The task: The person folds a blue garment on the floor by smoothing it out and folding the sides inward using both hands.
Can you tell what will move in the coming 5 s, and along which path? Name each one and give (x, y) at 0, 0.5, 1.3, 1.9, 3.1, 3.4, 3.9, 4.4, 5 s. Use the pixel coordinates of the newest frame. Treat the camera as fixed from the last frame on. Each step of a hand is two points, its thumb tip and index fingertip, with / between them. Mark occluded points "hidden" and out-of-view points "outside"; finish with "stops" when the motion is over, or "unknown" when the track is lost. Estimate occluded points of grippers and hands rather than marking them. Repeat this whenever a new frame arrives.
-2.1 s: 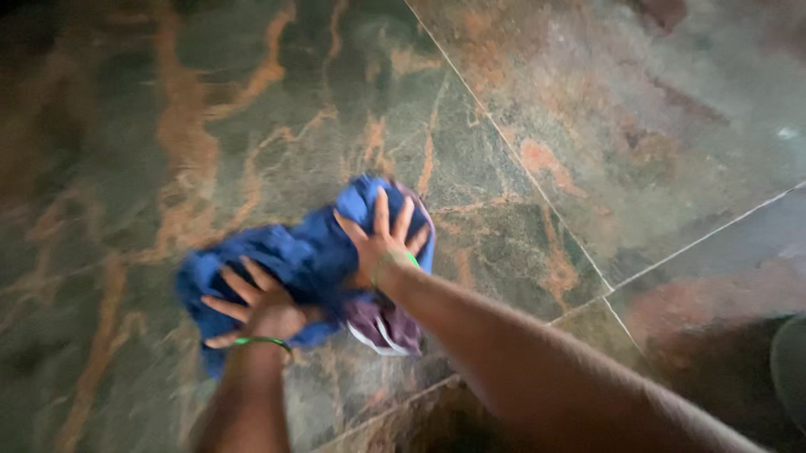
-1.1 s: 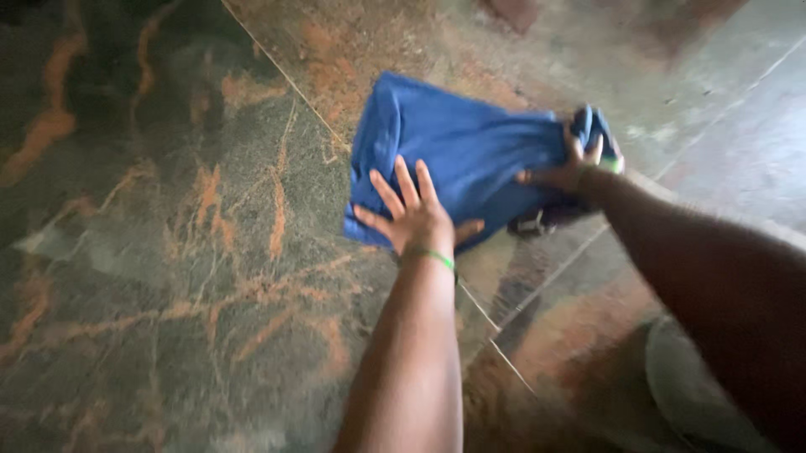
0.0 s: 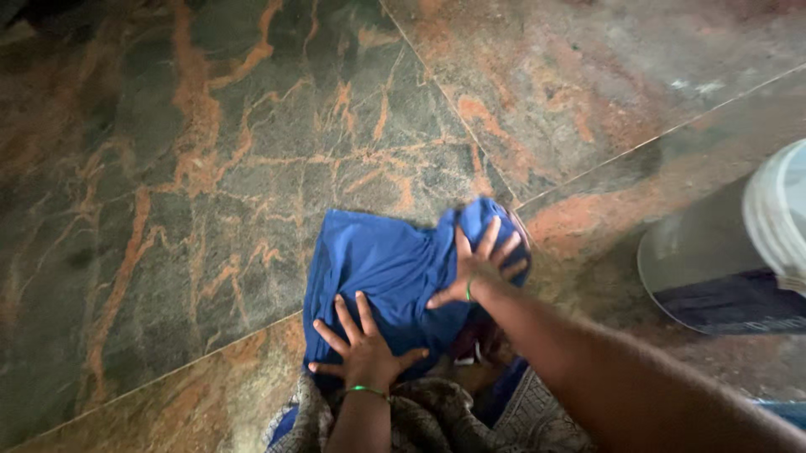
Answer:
blue garment with maroon trim: (405, 289) (393, 275) (267, 415) outside outside outside outside outside outside
right hand: (429, 309)/(462, 221) (417, 274)/(429, 191) (303, 443)/(269, 356) outside outside outside outside outside outside

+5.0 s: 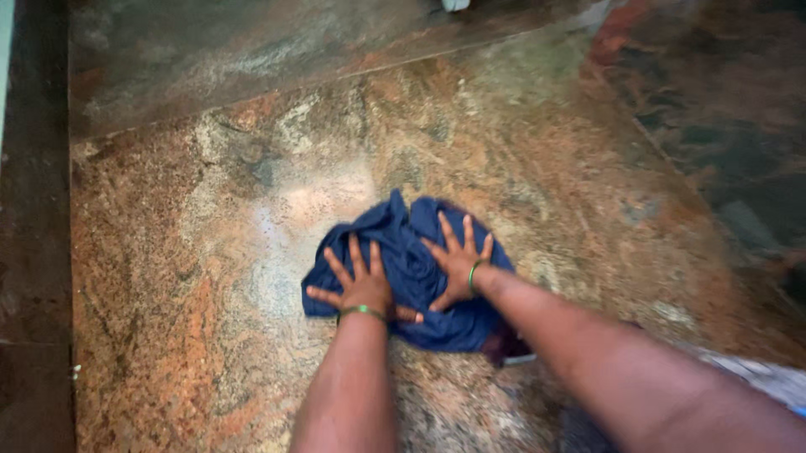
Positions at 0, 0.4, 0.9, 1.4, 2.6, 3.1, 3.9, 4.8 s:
blue garment with maroon trim: (409, 274) (384, 171) (317, 100) (178, 214) (478, 411) (434, 276) (539, 109) (659, 389)
left hand: (422, 324)/(372, 240) (396, 201)/(346, 139) (316, 122)/(273, 82) (179, 250)/(101, 215) outside/(428, 434) (462, 313)/(379, 267) (554, 149)/(493, 100) (634, 429)/(607, 370)
right hand: (438, 317)/(423, 238) (413, 201)/(399, 137) (341, 120)/(356, 64) (211, 249)/(210, 184) outside/(509, 324) (441, 296)/(464, 213) (564, 122)/(588, 77) outside/(734, 359)

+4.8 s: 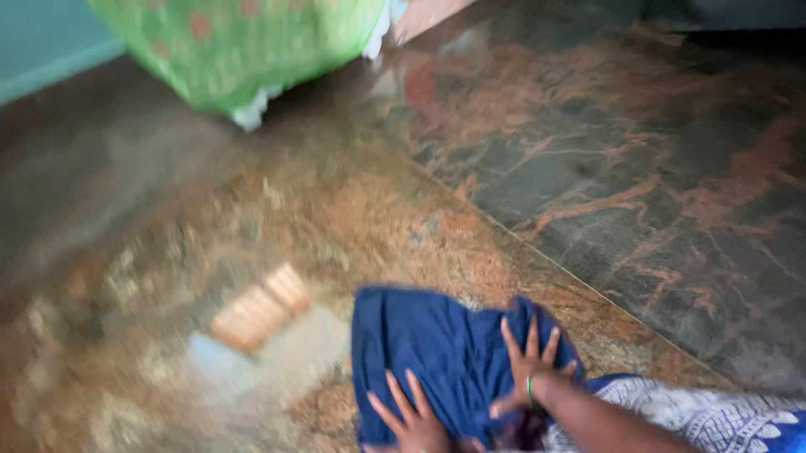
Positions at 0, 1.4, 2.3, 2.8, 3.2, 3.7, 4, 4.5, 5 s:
blue garment with maroon trim: (453, 365) (409, 213) (631, 236) (609, 340) (608, 316) (604, 204) (616, 165) (776, 174) outside
left hand: (442, 408)/(410, 367) (415, 234)/(356, 209) (625, 280)/(586, 214) (626, 425)/(578, 334) (624, 386)/(574, 304) (611, 247)/(567, 187) (625, 187)/(575, 143) (762, 205)/(726, 149) (797, 333)/(768, 255)
right hand: (487, 409)/(502, 315) (439, 224)/(447, 180) (660, 275)/(708, 240) (618, 393)/(665, 323) (617, 356)/(650, 289) (602, 224)/(641, 185) (629, 181)/(659, 148) outside outside

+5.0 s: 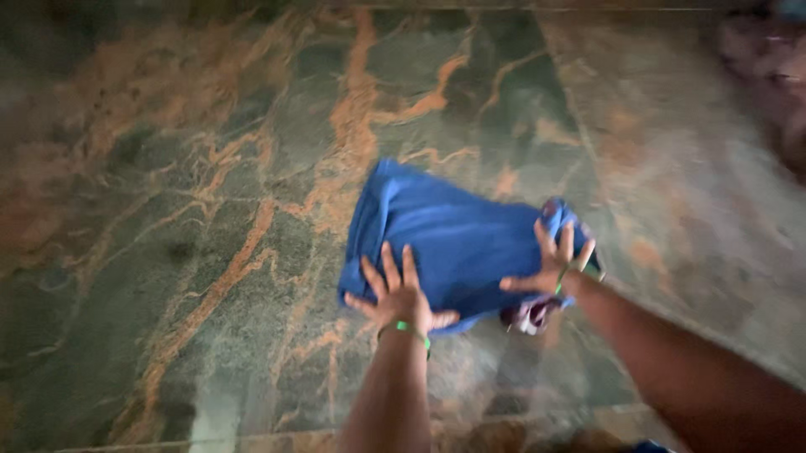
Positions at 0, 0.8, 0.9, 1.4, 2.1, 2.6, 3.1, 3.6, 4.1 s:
blue garment with maroon trim: (460, 249) (473, 364) (472, 359) (443, 211) (488, 143) (483, 269) (472, 301) (464, 187) (446, 105)
left hand: (461, 323)/(403, 246) (494, 441)/(419, 358) (501, 424)/(416, 345) (474, 250)/(398, 199) (494, 172)/(445, 118) (501, 355)/(458, 259) (464, 342)/(455, 287) (494, 234)/(440, 167) (458, 140)/(421, 84)
right hand: (503, 291)/(541, 225) (501, 418)/(519, 311) (492, 398)/(507, 296) (462, 231)/(475, 170) (519, 162)/(543, 121) (492, 330)/(518, 254) (491, 361)/(491, 270) (479, 223)/(475, 157) (458, 126)/(473, 80)

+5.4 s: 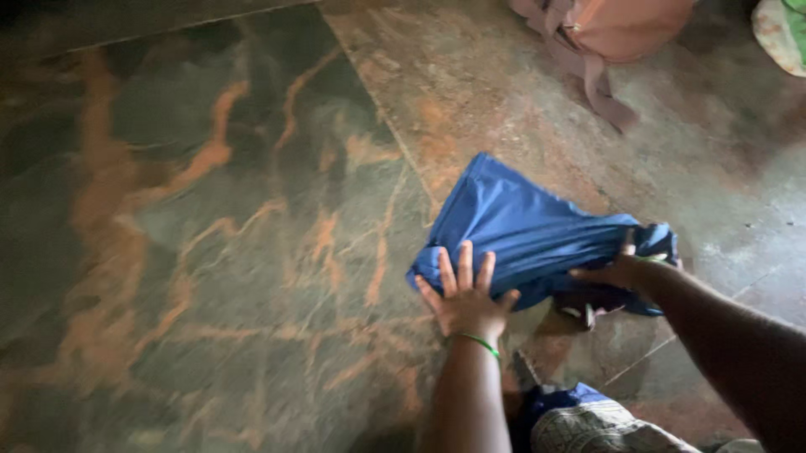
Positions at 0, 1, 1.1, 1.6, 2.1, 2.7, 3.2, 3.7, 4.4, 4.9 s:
blue garment with maroon trim: (535, 245) outside outside outside outside outside outside outside outside outside
left hand: (511, 293)/(484, 251) outside outside outside outside outside outside outside outside outside
right hand: (575, 278)/(630, 229) outside/(206, 431) outside/(203, 431) outside/(177, 425) outside/(171, 372) outside outside outside outside outside

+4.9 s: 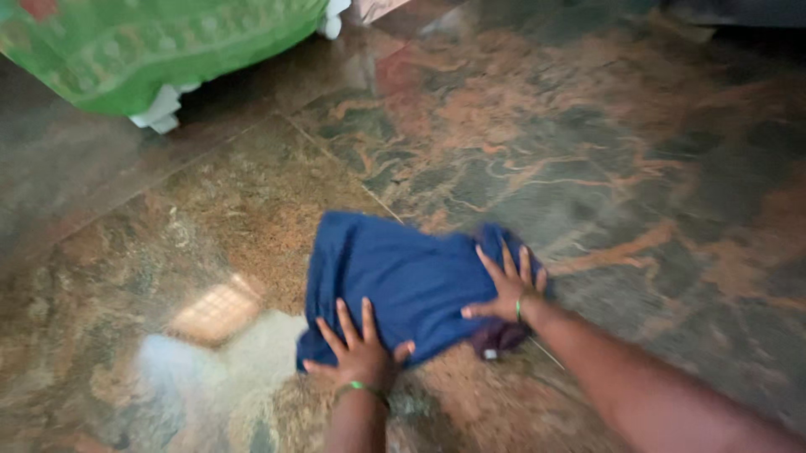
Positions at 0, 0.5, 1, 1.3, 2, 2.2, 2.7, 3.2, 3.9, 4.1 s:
blue garment with maroon trim: (416, 289) (457, 380) (409, 258) (391, 189) (526, 132) (582, 159) (522, 256) (465, 416) (444, 392) (446, 380)
left hand: (415, 345)/(366, 299) outside/(406, 386) (419, 276)/(366, 241) (396, 200)/(350, 174) (527, 159)/(489, 131) (580, 194)/(544, 159) (514, 316)/(476, 269) outside/(411, 436) outside/(400, 412) (468, 446)/(397, 393)
right hand: (464, 319)/(479, 247) (500, 422)/(525, 326) (433, 276)/(445, 204) (412, 203)/(417, 150) (572, 140)/(596, 103) (632, 180)/(666, 138) (570, 300)/(616, 238) outside/(523, 361) (481, 425)/(478, 315) (475, 414)/(473, 308)

